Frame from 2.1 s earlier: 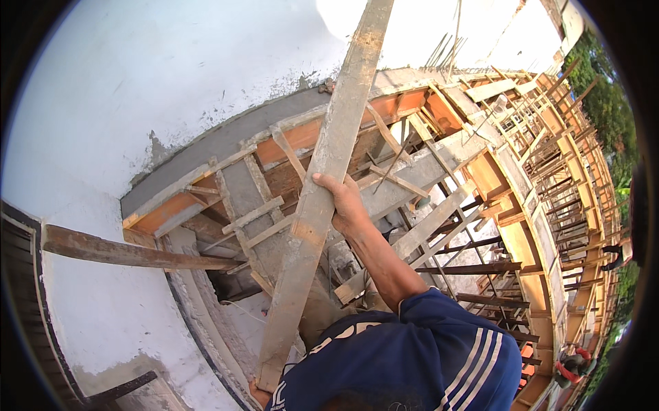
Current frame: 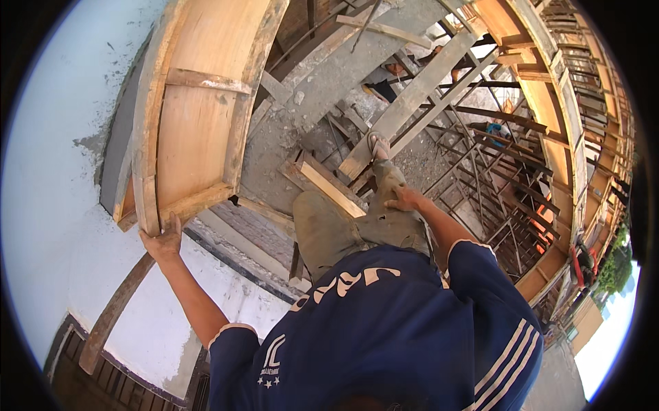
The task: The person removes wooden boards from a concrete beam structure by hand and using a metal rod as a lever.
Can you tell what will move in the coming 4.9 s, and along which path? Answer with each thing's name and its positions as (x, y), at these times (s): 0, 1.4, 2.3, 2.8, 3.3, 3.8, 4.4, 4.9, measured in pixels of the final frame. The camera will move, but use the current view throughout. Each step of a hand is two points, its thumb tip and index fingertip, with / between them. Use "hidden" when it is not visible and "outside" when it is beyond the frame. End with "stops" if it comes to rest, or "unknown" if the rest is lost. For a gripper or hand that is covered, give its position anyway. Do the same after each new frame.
wood-framed plywood formwork panel: (206, 82) (230, 84) stops
left hand: (139, 219)/(156, 205) (306, 193)/(289, 181) (330, 204)/(329, 183) (353, 228)/(349, 210) (364, 219)/(347, 209) (359, 216)/(346, 208) (357, 215)/(350, 205) (382, 255)/(369, 236)
right hand: (387, 204)/(396, 187) (408, 233)/(417, 227) (398, 259)/(400, 261) (398, 258)/(400, 258) (417, 248)/(414, 246) (414, 262)/(417, 260) (406, 262)/(408, 257) (402, 259)/(405, 256)

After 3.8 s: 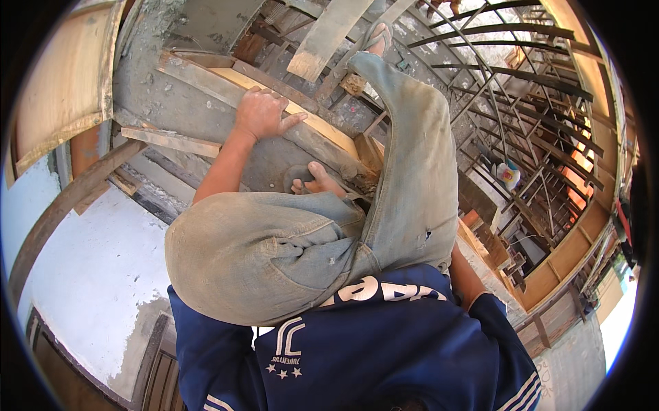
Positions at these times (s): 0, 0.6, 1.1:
left hand: (302, 116)/(277, 109) (289, 109)/(276, 96) (327, 164)/(312, 138)
right hand: (436, 206)/(440, 203) (422, 207)/(425, 201) (414, 201)/(419, 197)

